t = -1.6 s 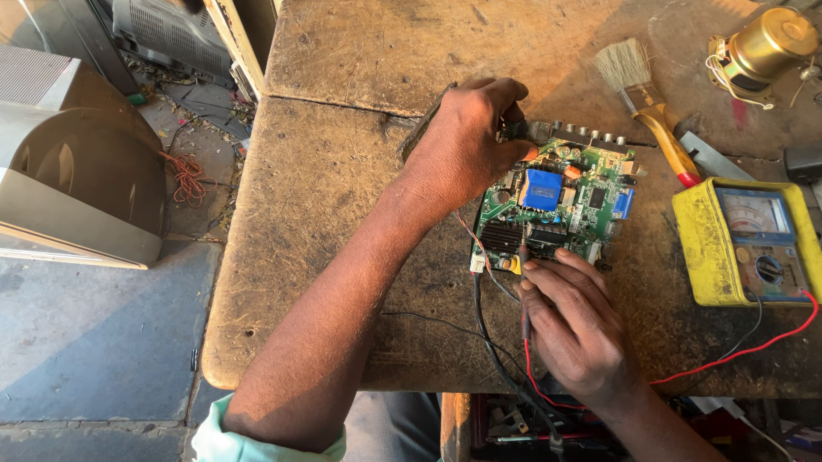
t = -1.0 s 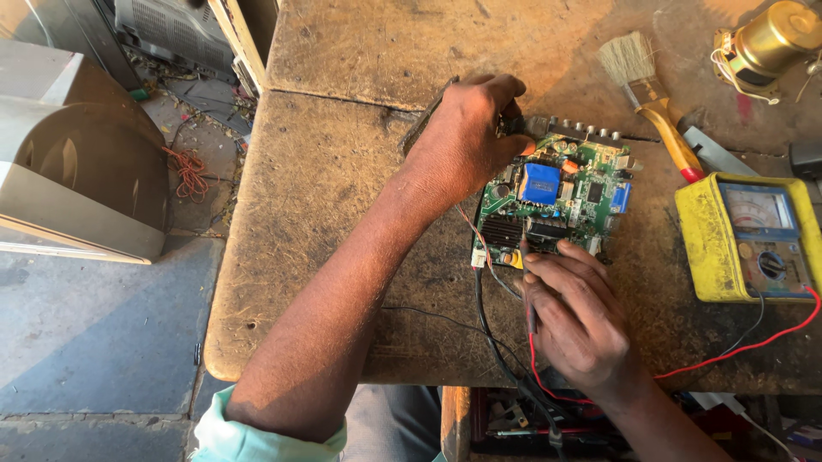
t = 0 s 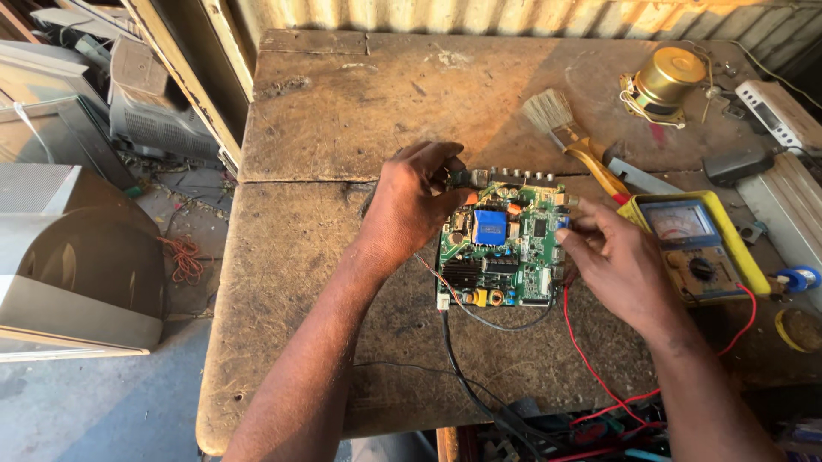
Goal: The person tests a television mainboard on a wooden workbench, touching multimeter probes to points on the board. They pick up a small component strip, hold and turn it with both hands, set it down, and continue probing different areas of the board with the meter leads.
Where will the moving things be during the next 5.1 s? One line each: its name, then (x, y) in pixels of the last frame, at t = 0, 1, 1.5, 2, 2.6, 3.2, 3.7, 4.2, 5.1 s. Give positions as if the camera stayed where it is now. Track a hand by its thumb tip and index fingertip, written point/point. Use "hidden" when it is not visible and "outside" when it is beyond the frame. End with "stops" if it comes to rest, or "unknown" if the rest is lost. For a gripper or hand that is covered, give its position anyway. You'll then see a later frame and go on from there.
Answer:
green television mainboard: (503, 241) (529, 230) (515, 236) (528, 252) (536, 262) (530, 245) (525, 242) (526, 243) (488, 275)
thin black multimeter lead: (417, 367) (415, 371) (403, 380) (404, 382) (405, 376) (403, 376) (403, 379) (403, 381) (400, 409)
left hand: (471, 198)/(462, 150) (478, 195)/(463, 141) (468, 204)/(458, 152) (468, 206)/(461, 150) (480, 203)/(483, 156) (478, 200)/(466, 141) (480, 191)/(473, 137) (475, 187)/(469, 136) (433, 212)/(427, 203)
right hand: (564, 235)/(579, 205) (574, 211)/(597, 188) (557, 221)/(584, 199) (591, 258)/(616, 215) (602, 331)/(632, 226) (630, 244)/(619, 214) (627, 231)/(609, 202) (627, 233)/(607, 205) (546, 240)/(548, 219)

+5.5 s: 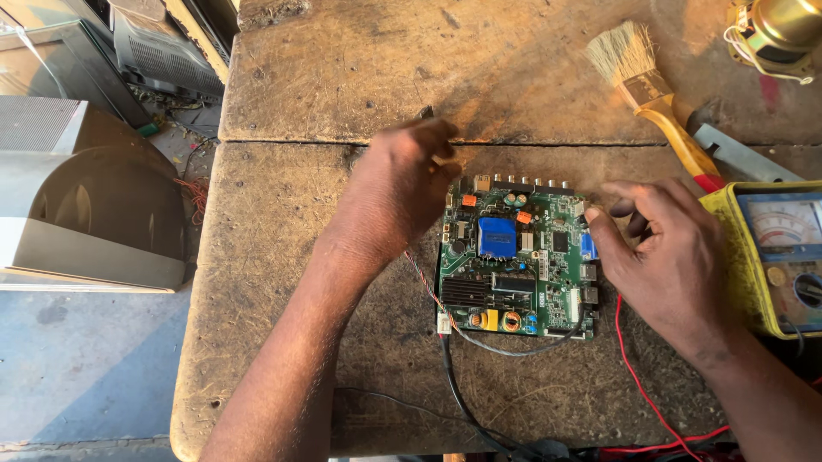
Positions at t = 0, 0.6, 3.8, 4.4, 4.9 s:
thin black multimeter lead: (398, 402) (393, 402) hidden (454, 448) (454, 448)
thick black power cable: (457, 395) (457, 395) outside outside (491, 434)
left hand: (453, 159)/(455, 144) (398, 164)/(367, 145) (588, 440)/(600, 343) outside unknown
right hand: (593, 219)/(609, 188) (598, 209)/(620, 180) outside outside outside

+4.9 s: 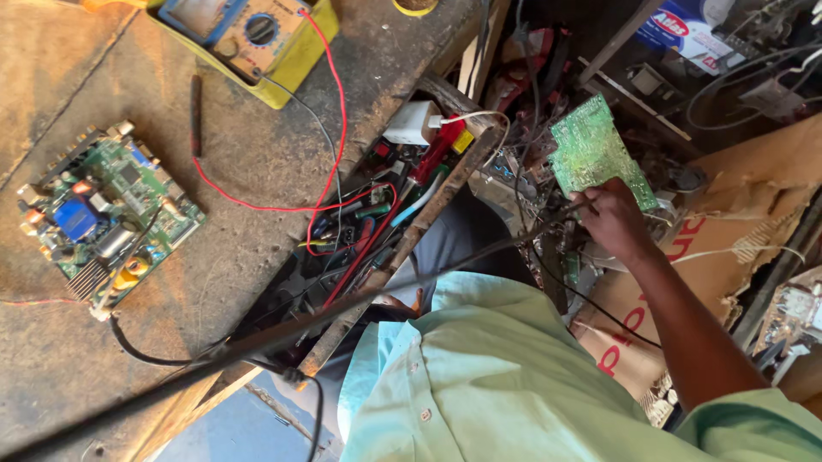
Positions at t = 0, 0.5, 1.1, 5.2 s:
thick black power cable: (411, 282) (438, 325) (370, 302) hidden
right hand: (569, 198)/(583, 206) (655, 166)/(630, 159) outside/(818, 12) outside

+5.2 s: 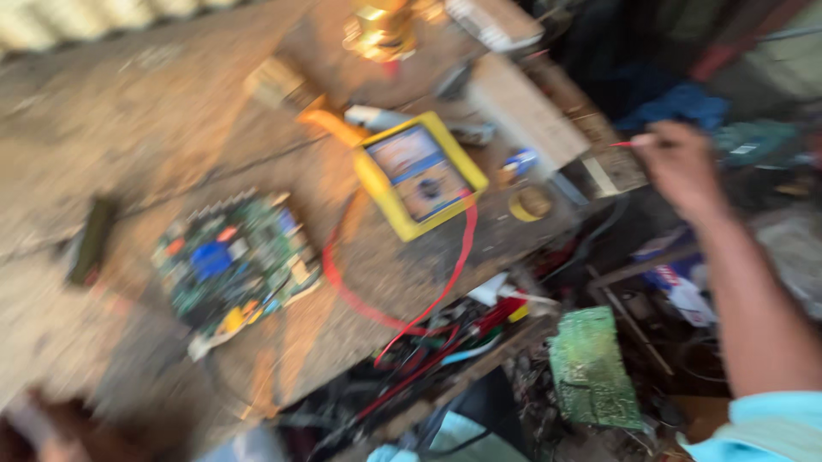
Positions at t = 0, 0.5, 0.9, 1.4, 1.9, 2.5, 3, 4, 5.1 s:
multimeter probe with red lead: (343, 216) (343, 216) (343, 216) (343, 216) (343, 216) (343, 216) (354, 206) (319, 169) (339, 182)
thin black multimeter lead: hidden (198, 430) (243, 423) (235, 439) (278, 394) outside outside (246, 355) (252, 381)
right hand: (640, 140)/(651, 138) (509, 339)/(508, 326) (438, 346)/(436, 333) (399, 373)/(394, 357) (420, 361)/(418, 353) (432, 293)/(432, 284) (367, 216)/(355, 212) (313, 161)/(307, 153) (338, 186)/(334, 168)

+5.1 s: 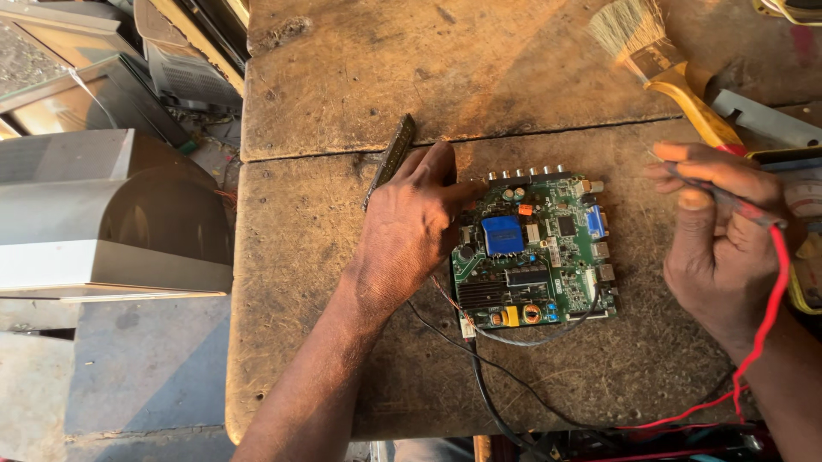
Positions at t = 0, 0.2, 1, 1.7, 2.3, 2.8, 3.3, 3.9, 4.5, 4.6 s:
multimeter probe with red lead: (719, 194) (725, 190) (572, 214) (541, 229) (537, 231) (530, 233) (513, 232) (533, 229) (593, 202) (601, 207)
thin black multimeter lead: (469, 350) (473, 354) (472, 366) (474, 370) (475, 371) (510, 390) hidden hidden (482, 368) (481, 367)
left hand: (452, 230)/(482, 190) (453, 215)/(479, 196) (452, 221)/(473, 201) (444, 222)/(473, 200) (445, 224)/(472, 201) (439, 227)/(476, 198) (426, 231)/(465, 200) (427, 233)/(465, 199) (458, 228)/(480, 197) (457, 227)/(479, 197)
right hand: (679, 188)/(692, 165) (678, 181)/(696, 161) (540, 233)/(542, 221) (530, 249)/(530, 231) (527, 255)/(526, 229) (514, 252)/(523, 238) (510, 249)/(516, 235) (518, 250)/(524, 235) (563, 223)/(568, 208) (563, 229)/(576, 211)

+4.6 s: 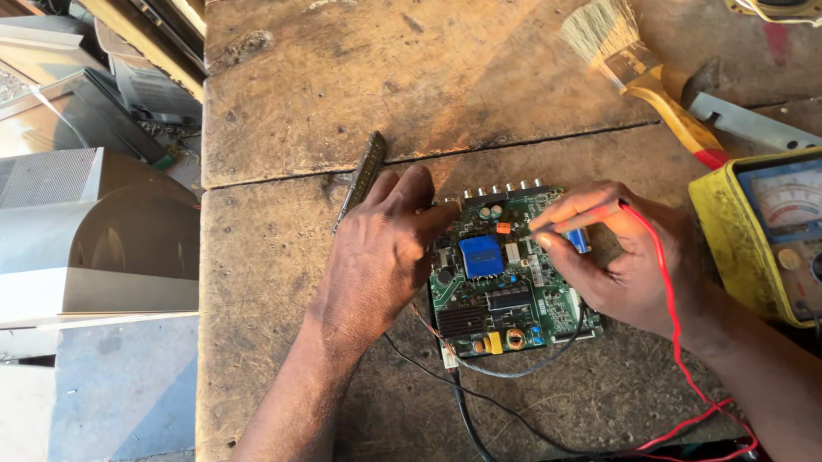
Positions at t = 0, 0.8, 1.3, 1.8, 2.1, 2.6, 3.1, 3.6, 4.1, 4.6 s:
multimeter probe with red lead: (578, 219) (560, 237) (541, 240) (552, 240) (603, 221) (544, 238) (528, 241) (526, 242) (503, 252) (510, 252)
thin black multimeter lead: (465, 389) (500, 408) (506, 411) (512, 413) (516, 415) (470, 390) (467, 390) (468, 391) (464, 397) (483, 401)
left hand: (434, 243)/(456, 211) (412, 252)/(452, 215) (396, 252)/(433, 216) (398, 250)/(437, 215) (413, 256)/(454, 213) (433, 247)/(457, 215) (427, 247)/(453, 212) (427, 245)/(454, 215) (414, 253)/(450, 215) (418, 243)/(453, 210)
right hand: (542, 241)/(554, 223) (528, 258)/(544, 236) (522, 264)/(539, 243) (527, 255)/(543, 242) (556, 224)/(561, 203) (526, 255)/(523, 240) (517, 261)/(520, 246) (512, 264)/(514, 249) (497, 274)/(505, 254) (505, 272)/(507, 253)

